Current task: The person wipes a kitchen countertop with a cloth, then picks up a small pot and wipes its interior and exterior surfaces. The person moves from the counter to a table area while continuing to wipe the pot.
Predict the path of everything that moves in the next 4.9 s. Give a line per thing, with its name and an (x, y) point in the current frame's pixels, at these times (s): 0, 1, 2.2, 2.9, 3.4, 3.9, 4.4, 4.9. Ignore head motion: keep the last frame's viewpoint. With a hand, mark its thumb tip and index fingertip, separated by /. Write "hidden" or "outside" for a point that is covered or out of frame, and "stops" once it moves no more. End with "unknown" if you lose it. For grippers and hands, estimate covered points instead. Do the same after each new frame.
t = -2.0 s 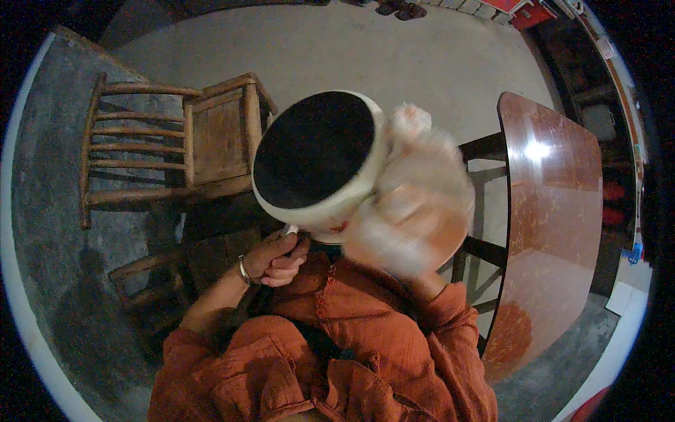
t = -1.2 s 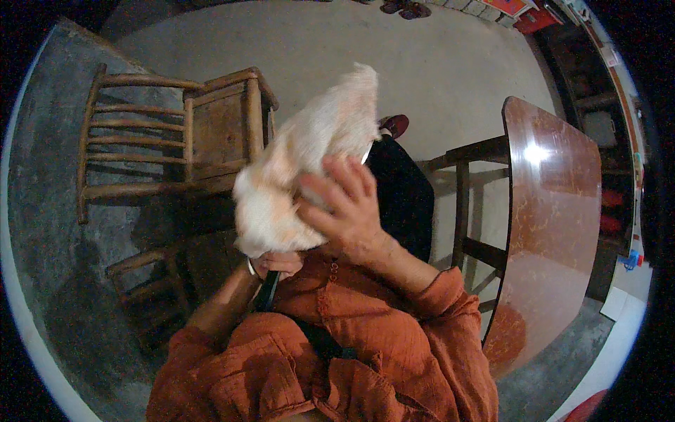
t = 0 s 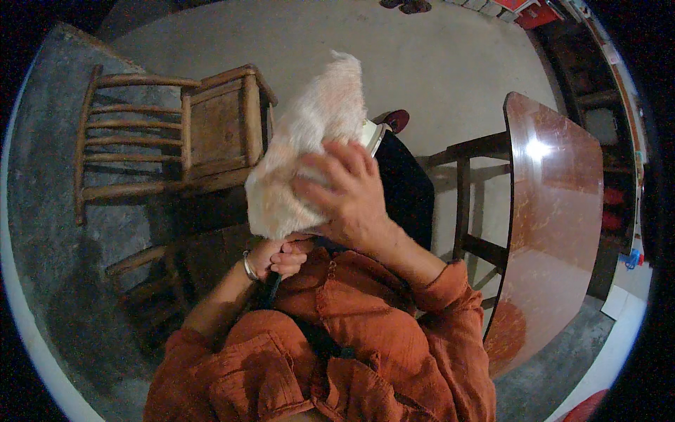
white enamel saucepan with vegetable print: (332, 177) (328, 184) (324, 182) (336, 167) (337, 168) (336, 171) (305, 146) (323, 188)
white and orange cloth: (308, 153) (321, 146) (331, 151) (367, 98) (379, 99) (319, 147) (350, 141) (315, 138)
left hand: (299, 230)/(283, 250) (302, 217)/(297, 233) (288, 211)/(308, 243) (297, 215)/(307, 240) (301, 220)/(308, 239) (303, 229)/(295, 243) (297, 223)/(290, 220) (309, 245)/(307, 233)
right hand: (321, 206)/(303, 181) (329, 206)/(324, 185) (344, 199)/(338, 176) (375, 125)/(365, 123) (386, 124)/(376, 119) (336, 203)/(321, 170) (366, 169)/(375, 132) (335, 158)/(333, 131)

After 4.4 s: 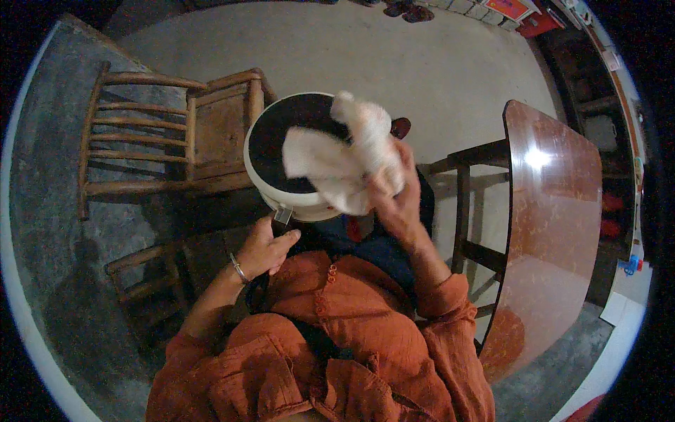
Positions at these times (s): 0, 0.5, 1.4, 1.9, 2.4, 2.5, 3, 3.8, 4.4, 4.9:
white enamel saucepan with vegetable print: (306, 158) (323, 200) (322, 193) (328, 193) (325, 205) (328, 194) (334, 189) (333, 190) (336, 187) (333, 196)
white and orange cloth: (350, 156) (316, 151) (350, 176) (339, 145) (321, 162) (341, 144) (326, 181) (325, 180) (348, 197) (348, 141)
left hand: (298, 234)/(292, 232) (309, 256)/(308, 243) (311, 256)/(306, 237) (313, 252)/(307, 239) (311, 253)/(307, 239) (316, 253)/(308, 236) (310, 254)/(308, 237) (313, 256)/(311, 240) (317, 256)/(316, 239) (311, 260)/(310, 253)
right hand: (366, 184)/(375, 147) (336, 171)/(334, 144) (358, 204)/(355, 167) (356, 168)/(354, 137) (315, 178)/(308, 145) (344, 160)/(345, 130) (311, 206)/(301, 171) (314, 198)/(304, 165) (348, 229)/(349, 191) (366, 148)/(365, 123)

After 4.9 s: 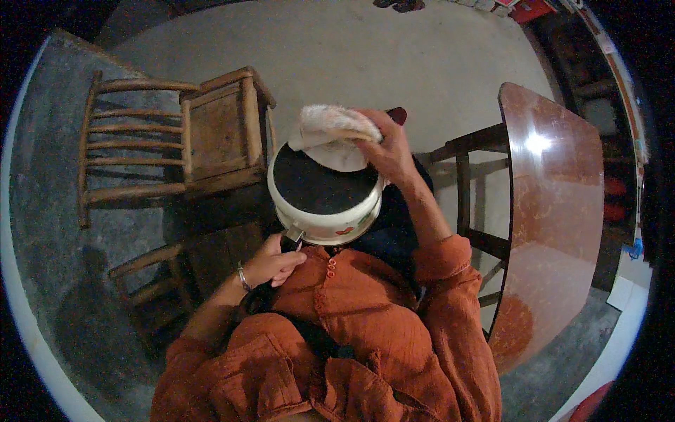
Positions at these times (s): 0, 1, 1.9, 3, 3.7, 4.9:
white enamel saucepan with vegetable print: (325, 190) (318, 179) (318, 167) (314, 150) (309, 155) (312, 161)
white and orange cloth: (335, 132) (343, 114) (353, 105) (303, 158) (322, 184) (357, 136)
left hand: (304, 257)/(304, 250) (291, 244)/(294, 245) (290, 237)/(291, 222) (297, 235)/(301, 228) (296, 234)/(299, 225) (302, 235)/(301, 229)
right hand: (355, 137)/(353, 112) (365, 133)/(364, 115) (359, 133)/(347, 128) (312, 182)/(306, 165) (294, 207)/(283, 188) (351, 156)/(343, 140)

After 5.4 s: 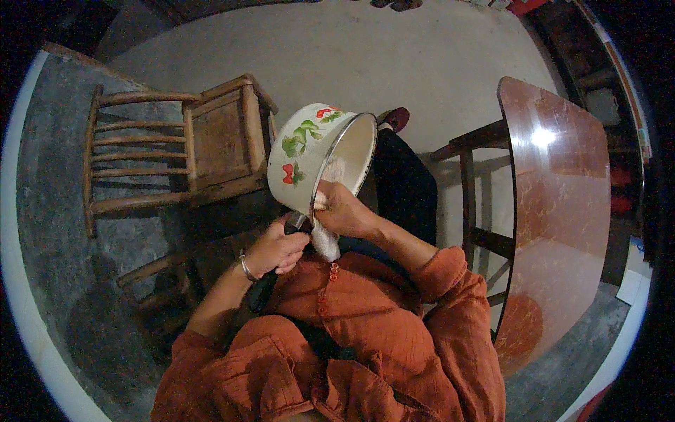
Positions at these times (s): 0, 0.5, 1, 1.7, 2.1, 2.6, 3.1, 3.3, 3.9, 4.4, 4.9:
white and orange cloth: (327, 200) (360, 137) (295, 202) (319, 174) (332, 169) (335, 162) (317, 170) (354, 122) (343, 127) (350, 157) (359, 181)
left hand: (306, 234)/(307, 234) (305, 239)/(307, 230) (295, 230)/(305, 237) (299, 236)/(296, 233) (305, 237)/(304, 231) (306, 243)/(310, 228) (301, 243)/(311, 225) (296, 239)/(296, 212) (311, 238)/(310, 219) (313, 240)/(316, 228) (301, 240)/(297, 218)
right hand: (309, 210)/(298, 193) (374, 124)/(367, 117) (311, 213)/(297, 192) (325, 216)/(320, 194) (324, 207)/(323, 187) (342, 151)/(322, 140) (303, 202)/(321, 155) (335, 122)/(355, 106) (346, 108)/(343, 99) (337, 157)/(339, 141) (353, 159)/(355, 152)

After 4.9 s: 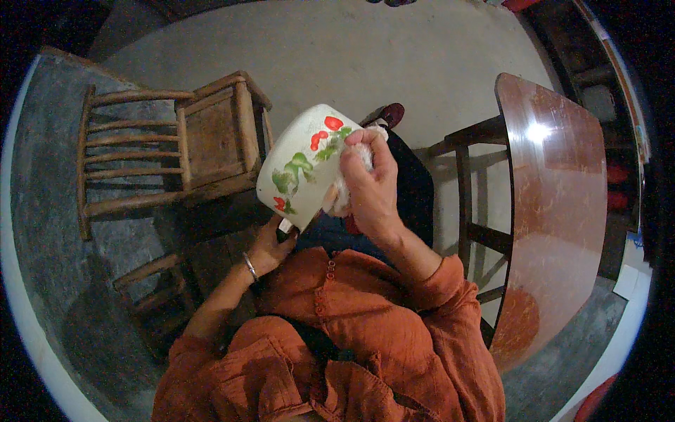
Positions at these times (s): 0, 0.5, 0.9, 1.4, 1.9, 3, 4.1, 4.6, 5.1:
white enamel saucepan with vegetable print: (312, 164) (325, 171) (304, 171) (311, 175) (295, 186) (303, 188) (304, 175) (332, 193) (326, 191)
white and orange cloth: (352, 174) (350, 209) (346, 207) (355, 179) (349, 190) (342, 180) (340, 190) (366, 176) (361, 198)
left hand: (294, 235)/(289, 213) (276, 208)/(277, 190) (260, 124)/(287, 138) (265, 125)/(301, 130) (262, 129)/(276, 125) (269, 142)/(277, 129) (300, 140)/(300, 119) (333, 175)/(325, 140) (323, 174)/(318, 142)
right hand: (346, 152)/(348, 144) (336, 219)/(340, 209) (314, 246)/(314, 245) (346, 149)/(336, 145) (325, 239)/(315, 225) (332, 181)/(324, 177) (319, 225)/(313, 220) (347, 132)/(341, 134) (344, 155)/(338, 152)

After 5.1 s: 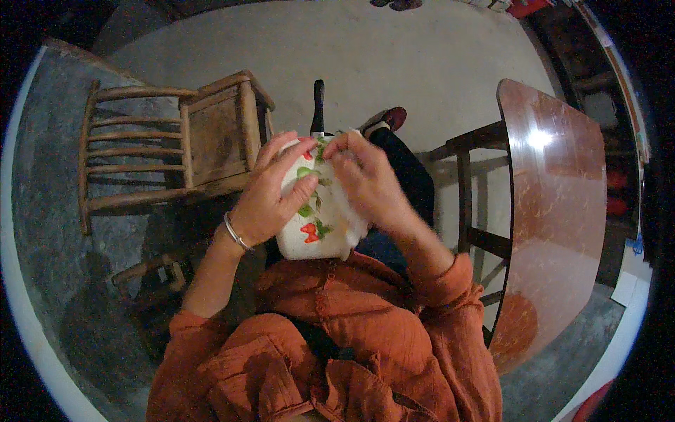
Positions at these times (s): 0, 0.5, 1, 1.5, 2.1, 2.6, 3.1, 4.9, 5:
white enamel saucepan with vegetable print: (316, 198) (317, 196) (311, 192) (301, 185) (309, 194) (324, 205) (316, 206) (310, 147) (309, 148)
white and orange cloth: (353, 206) (363, 164) (344, 194) (344, 166) (335, 199) (361, 184) (353, 182) (330, 174) (327, 178)
left hand: (313, 180)/(309, 146) (315, 176)/(311, 143) (301, 180)/(290, 141) (313, 134)/(303, 102) (314, 146)/(308, 118) (326, 165)/(323, 130) (317, 170)/(316, 135) (267, 208)/(278, 200) (268, 204)/(281, 204)
right hand: (335, 160)/(330, 157) (347, 191)/(343, 177) (334, 156)/(330, 153) (324, 204)/(319, 189) (334, 183)/(360, 136) (347, 138)/(344, 120) (345, 139)/(338, 127) (340, 138)/(347, 103) (339, 141)/(346, 104)

